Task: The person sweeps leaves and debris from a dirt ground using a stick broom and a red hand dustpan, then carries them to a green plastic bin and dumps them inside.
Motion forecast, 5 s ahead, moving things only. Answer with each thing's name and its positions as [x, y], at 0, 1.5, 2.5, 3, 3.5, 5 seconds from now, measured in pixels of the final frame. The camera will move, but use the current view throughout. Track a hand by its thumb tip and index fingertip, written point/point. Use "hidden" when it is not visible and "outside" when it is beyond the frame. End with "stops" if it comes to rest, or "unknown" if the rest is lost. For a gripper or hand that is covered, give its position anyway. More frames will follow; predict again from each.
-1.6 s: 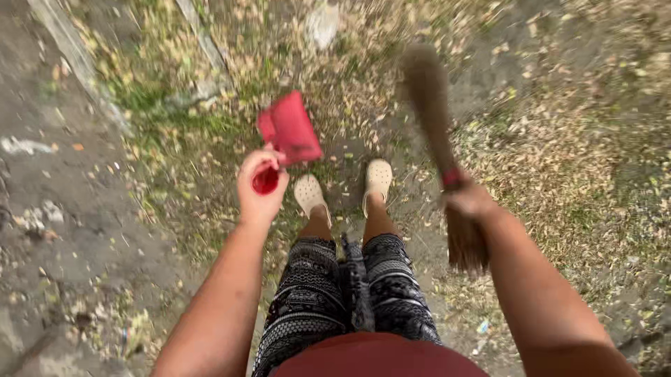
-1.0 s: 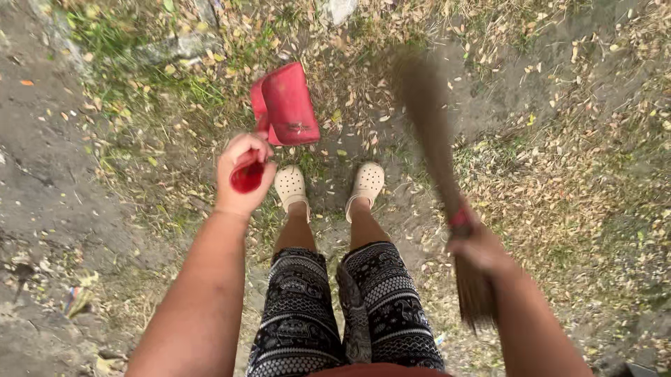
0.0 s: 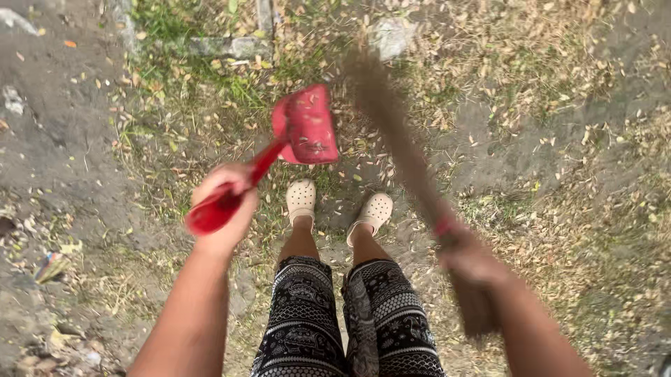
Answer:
stick broom: [426, 196] [327, 177] [363, 186] [467, 188] [428, 99] outside
red long-handled dustpan: [297, 132] [189, 138] [274, 96] [275, 34] outside outside
left hand: [255, 187]/[244, 187] [197, 182]/[185, 183] [282, 160]/[278, 147] [269, 79]/[257, 68] outside outside
right hand: [439, 248]/[439, 214] [377, 228]/[364, 184] [377, 239]/[383, 199] [474, 265]/[496, 188] [448, 154]/[448, 106] [610, 56]/[625, 8]

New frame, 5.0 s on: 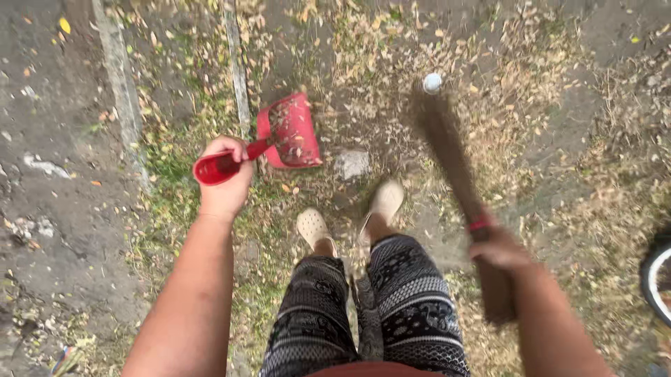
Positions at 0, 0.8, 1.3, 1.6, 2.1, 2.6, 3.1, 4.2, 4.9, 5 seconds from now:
stick broom: [469, 201] [486, 133] [495, 133] [468, 145] [422, 137] [401, 117] [377, 107] [359, 76] outside [314, 15]
red long-handled dustpan: [281, 135] [300, 60] [305, 52] [304, 48] [298, 44] [278, 38] [256, 43] [216, 57] [218, 82] [219, 77]
small white plastic cup: [432, 83] [432, 83] [432, 83] [313, 100] [290, 90] [284, 87] [273, 95] [268, 94] [274, 118] [279, 116]
left hand: [251, 162]/[240, 159] [276, 92]/[268, 84] [279, 84]/[272, 78] [283, 84]/[277, 76] [281, 85]/[274, 77] [254, 81]/[244, 73] [261, 81]/[252, 75] [227, 94]/[216, 90] [242, 122]/[235, 126] [239, 121]/[231, 124]
right hand: [470, 255]/[483, 212] [482, 172]/[488, 146] [486, 177]/[493, 135] [502, 199]/[500, 153] [459, 183]/[454, 160] [450, 154]/[440, 134] [428, 139]/[410, 109] [416, 114]/[386, 66] outside outside

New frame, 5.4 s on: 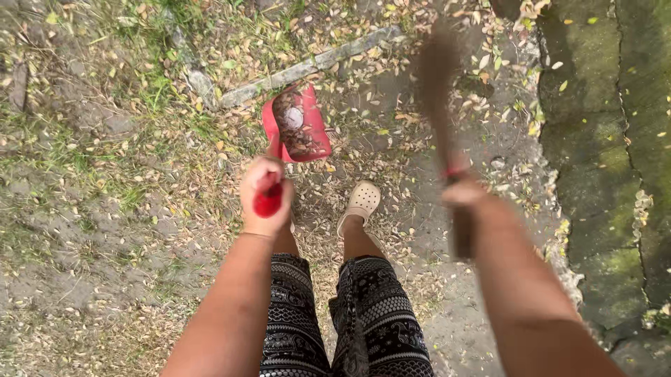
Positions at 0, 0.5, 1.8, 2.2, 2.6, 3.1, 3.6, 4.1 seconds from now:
stick broom: [448, 150] [460, 156] [379, 225] [394, 167] [414, 200] [380, 225] [370, 256] [319, 249]
red long-handled dustpan: [291, 131] [281, 136] [302, 135] [222, 152] [210, 150] [210, 150] [218, 158] [235, 167]
small white plastic cup: [294, 117] [282, 123] [309, 123] [225, 139] [208, 135] [211, 133] [218, 144] [242, 152]
left hand: [282, 180]/[276, 178] [288, 186]/[280, 182] [290, 191]/[284, 189] [220, 203]/[209, 202] [233, 207]/[220, 203] [228, 213]/[218, 205] [228, 219]/[220, 212] [228, 220]/[220, 215]
right hand: [439, 204]/[444, 154] [448, 214]/[455, 165] [396, 288]/[402, 235] [384, 215]/[392, 191] [409, 258]/[418, 215] [378, 284]/[380, 259] [362, 313]/[373, 280] [326, 315]/[340, 264]

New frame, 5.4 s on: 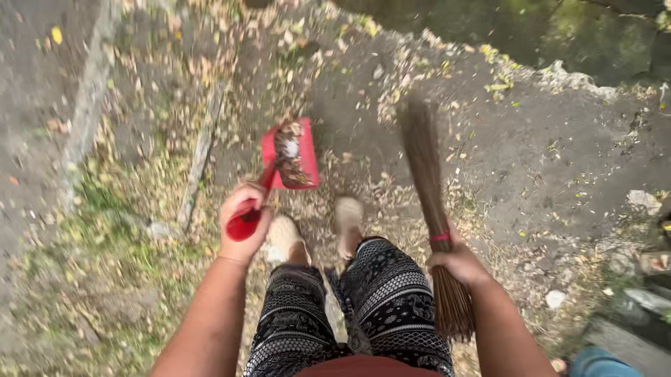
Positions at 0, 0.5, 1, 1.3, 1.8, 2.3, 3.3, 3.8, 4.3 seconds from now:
stick broom: [436, 215] [532, 154] [525, 143] [569, 104] [505, 153] [494, 156] [437, 149] [405, 116] [416, 69]
red long-handled dustpan: [285, 160] [418, 88] [415, 75] [418, 72] [414, 62] [409, 60] [386, 59] [311, 78] [294, 74]
small white plastic cup: [290, 149] [418, 82] [414, 71] [416, 68] [412, 59] [408, 54] [342, 65] [307, 70] [288, 66]
left hand: [268, 209]/[259, 208] [389, 125]/[388, 124] [397, 100]/[398, 94] [403, 100]/[404, 93] [404, 96]/[405, 90] [406, 100]/[407, 91] [384, 104]/[384, 96] [305, 125]/[300, 124] [315, 115]/[309, 112]
right hand: [426, 263]/[442, 214] [532, 191]/[533, 168] [549, 175]/[541, 144] [566, 142]/[572, 115] [530, 193]/[523, 179] [521, 190]/[509, 160] [475, 180]/[463, 154] [441, 143]/[420, 111] [430, 101]/[422, 84]

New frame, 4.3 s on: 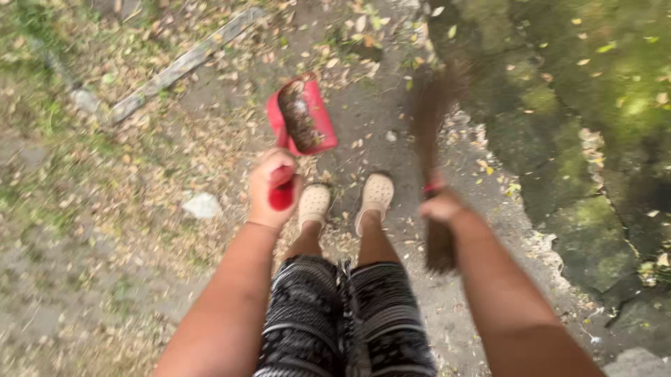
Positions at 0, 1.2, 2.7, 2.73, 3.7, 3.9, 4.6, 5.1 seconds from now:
stick broom: [431, 168] [360, 111] outside outside outside outside outside outside
red long-handled dustpan: [298, 124] [156, 112] outside outside outside outside stops
small white plastic cup: [299, 107] [156, 98] outside outside outside outside stops
left hand: [293, 172]/[287, 169] [149, 154]/[132, 160] outside outside outside outside outside outside
right hand: [417, 209]/[425, 181] [381, 148]/[374, 101] outside outside outside outside outside [261, 14]/outside

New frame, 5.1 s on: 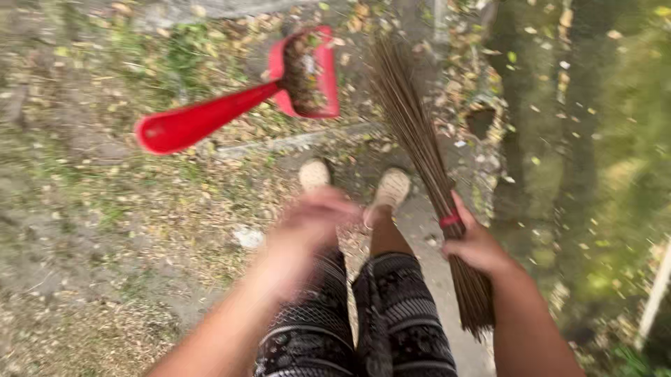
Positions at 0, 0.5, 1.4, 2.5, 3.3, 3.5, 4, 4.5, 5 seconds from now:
stick broom: [437, 191] [444, 218] [386, 145] [368, 200] [456, 146] [366, 158] [424, 160] [233, 183] [265, 195]
red long-handled dustpan: [291, 80] [304, 83] [277, 74] [286, 64] [253, 83] [250, 90] [133, 160] outside outside
left hand: [340, 222]/[340, 217] [289, 123]/[264, 112] [272, 117]/[262, 113] [282, 118]/[276, 111] [278, 133]/[268, 122] [277, 131]/[269, 123] [113, 213]/[93, 219] [58, 157]/[36, 152] [24, 163]/[3, 157]
right hand: [450, 249]/[460, 194] [440, 273]/[455, 223] [402, 197]/[406, 145] [386, 253]/[392, 210] [439, 208]/[463, 152] [387, 208]/[392, 153] [423, 224]/[435, 151] [254, 233]/[258, 179] [255, 238]/[275, 182]

